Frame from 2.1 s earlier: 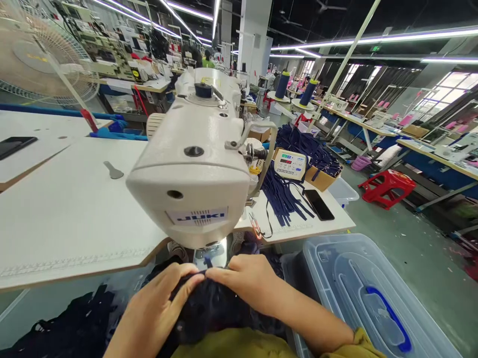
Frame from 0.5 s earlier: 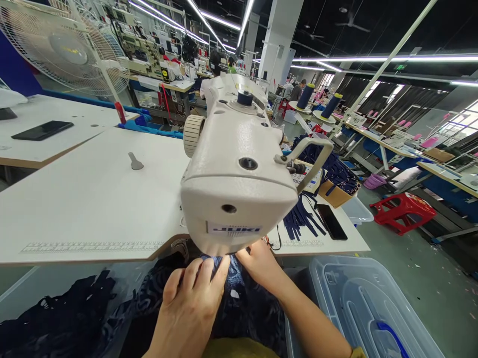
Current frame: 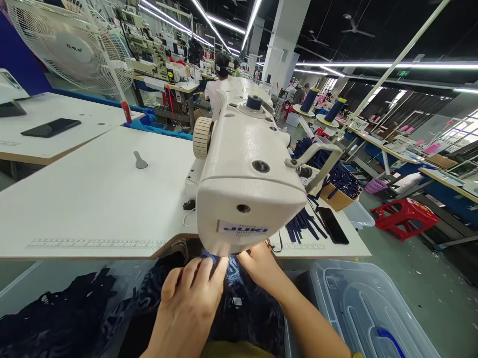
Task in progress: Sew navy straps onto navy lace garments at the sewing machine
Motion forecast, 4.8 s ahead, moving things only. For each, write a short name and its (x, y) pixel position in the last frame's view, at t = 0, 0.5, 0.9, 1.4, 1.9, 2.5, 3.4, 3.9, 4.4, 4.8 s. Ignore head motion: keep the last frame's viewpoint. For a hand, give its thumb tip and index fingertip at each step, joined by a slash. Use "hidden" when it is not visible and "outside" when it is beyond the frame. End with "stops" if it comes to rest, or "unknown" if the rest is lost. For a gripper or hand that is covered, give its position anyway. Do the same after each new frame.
navy lace garment: (236, 300) (240, 301) (234, 294) (238, 298) (239, 297) (238, 292) (255, 309) (249, 309) (244, 309) (240, 309)
navy strap: hidden hidden hidden hidden hidden hidden hidden (300, 214) (287, 228) (259, 243)
left hand: (213, 279)/(226, 258) (225, 277)/(233, 259) (213, 294)/(235, 266) (221, 289)/(234, 265) (220, 287)/(235, 264) (211, 289)/(228, 265) unknown
right hand: (238, 247)/(235, 247) (241, 245)/(240, 249) (239, 255)/(240, 253) (242, 249)/(237, 245) (243, 249)/(237, 243) (242, 246)/(241, 245) (263, 310)/(261, 310) (297, 214)/(298, 214) (293, 229)/(284, 236) (250, 250)/(239, 244)

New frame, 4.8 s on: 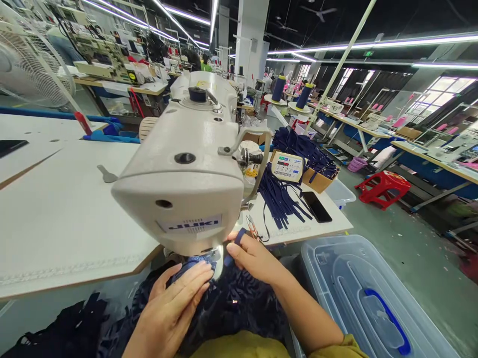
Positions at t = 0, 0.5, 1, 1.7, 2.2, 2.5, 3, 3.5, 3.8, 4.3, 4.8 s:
navy lace garment: (224, 303) (223, 304) (227, 303) (228, 301) (232, 296) stops
navy strap: (239, 237) (230, 242) (238, 241) (231, 235) hidden hidden hidden hidden hidden hidden hidden
left hand: (200, 293)/(211, 272) (202, 290)/(216, 275) (202, 289)/(211, 271) (201, 289)/(217, 275) (206, 284)/(217, 265) (200, 284)/(213, 262) (204, 281)/(214, 261) (209, 274)/(214, 255) (213, 274)/(218, 254) (214, 275)/(218, 257) (210, 278)/(211, 260)
right hand: (229, 245)/(220, 241) (217, 257)/(215, 246) (225, 257)/(229, 254) (217, 258)/(223, 252) (219, 240)/(227, 239) (217, 242)/(221, 246) (219, 241)/(226, 246) (217, 233)/(215, 236) (217, 234)/(215, 236) (216, 234)/(212, 237) (218, 233)/(207, 232)

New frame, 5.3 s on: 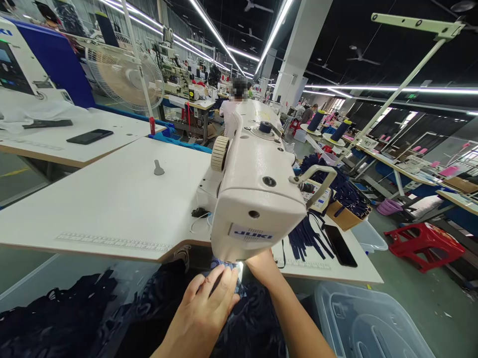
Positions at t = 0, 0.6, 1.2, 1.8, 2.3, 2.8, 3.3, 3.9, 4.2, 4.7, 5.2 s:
navy lace garment: (246, 313) (248, 313) (239, 314) (241, 321) (231, 329) (238, 307) (241, 307) (248, 306) (254, 306) (255, 302) (224, 292)
left hand: (236, 290)/(241, 272) (239, 286)/(243, 267) (232, 287)/(237, 269) (235, 290)/(244, 272) (223, 307)/(220, 326) (228, 298)/(242, 278) (233, 287)/(242, 270) (232, 286)/(237, 269) (239, 290)/(238, 270) (243, 309)/(240, 277) (189, 291)/(208, 268)
right hand: (238, 245)/(231, 242) (239, 246)/(230, 243) (242, 282)/(248, 296) (244, 285)/(243, 291) (236, 293)/(231, 295) (244, 271)/(239, 268) (246, 262)/(246, 262) (262, 272)/(263, 275) (274, 276)/(279, 277) (290, 277)/(292, 282) (242, 279)/(252, 280)

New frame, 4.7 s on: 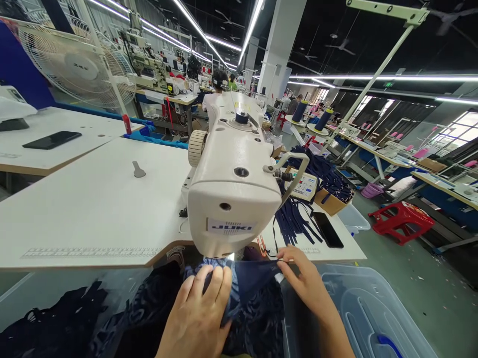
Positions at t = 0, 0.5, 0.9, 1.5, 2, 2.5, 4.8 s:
navy lace garment: (246, 293) (213, 288) (228, 298) (228, 303) (227, 302) (229, 302) outside
left hand: (235, 301)/(230, 272) (178, 292)/(196, 267) (202, 292)/(227, 273) (205, 296)/(226, 273) (201, 291)/(225, 268) (200, 292)/(222, 269) outside
right hand: (280, 265)/(283, 269) (232, 273)/(242, 273) (238, 269)/(252, 271) (236, 262)/(228, 251) (233, 258)/(226, 262) (232, 254)/(229, 264) (330, 255)/(328, 243)

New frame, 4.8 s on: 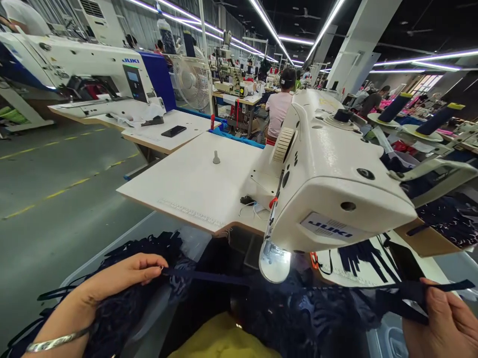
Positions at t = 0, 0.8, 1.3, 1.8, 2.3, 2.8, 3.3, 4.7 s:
navy lace garment: (176, 286) (190, 272) stops
navy lace garment: (344, 313) (276, 299) (283, 308) (289, 311) (290, 314) (278, 310) (292, 306) (294, 308)
left hand: (166, 270)/(168, 274) (257, 267)/(252, 270) (274, 292)/(282, 286) (278, 295)/(282, 283) (281, 301)/(280, 290) (263, 285)/(263, 272) (279, 296)/(276, 295) (287, 298)/(283, 298)
right hand: (427, 304)/(426, 287) (295, 290)/(289, 286) (291, 283)/(284, 281) (294, 292)/(284, 282) (292, 290)/(288, 275) (288, 289)/(286, 292) (287, 296)/(282, 295) (291, 287)/(292, 286)

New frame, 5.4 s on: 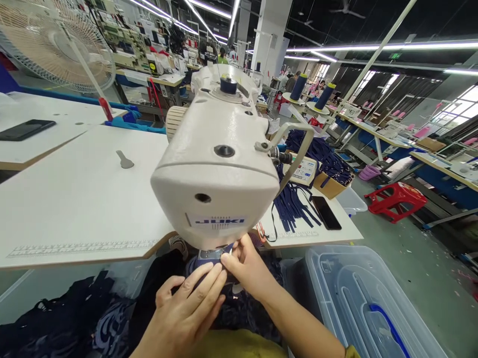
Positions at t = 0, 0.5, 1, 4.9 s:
navy lace garment: (235, 303) (240, 295) (241, 294) (247, 283)
left hand: (213, 297)/(226, 276) (221, 279)/(225, 257) (223, 274)/(228, 254) (230, 311)/(230, 306)
right hand: (224, 258)/(229, 248) (227, 233)/(221, 233) (228, 231)/(219, 230) (240, 296)/(239, 298)

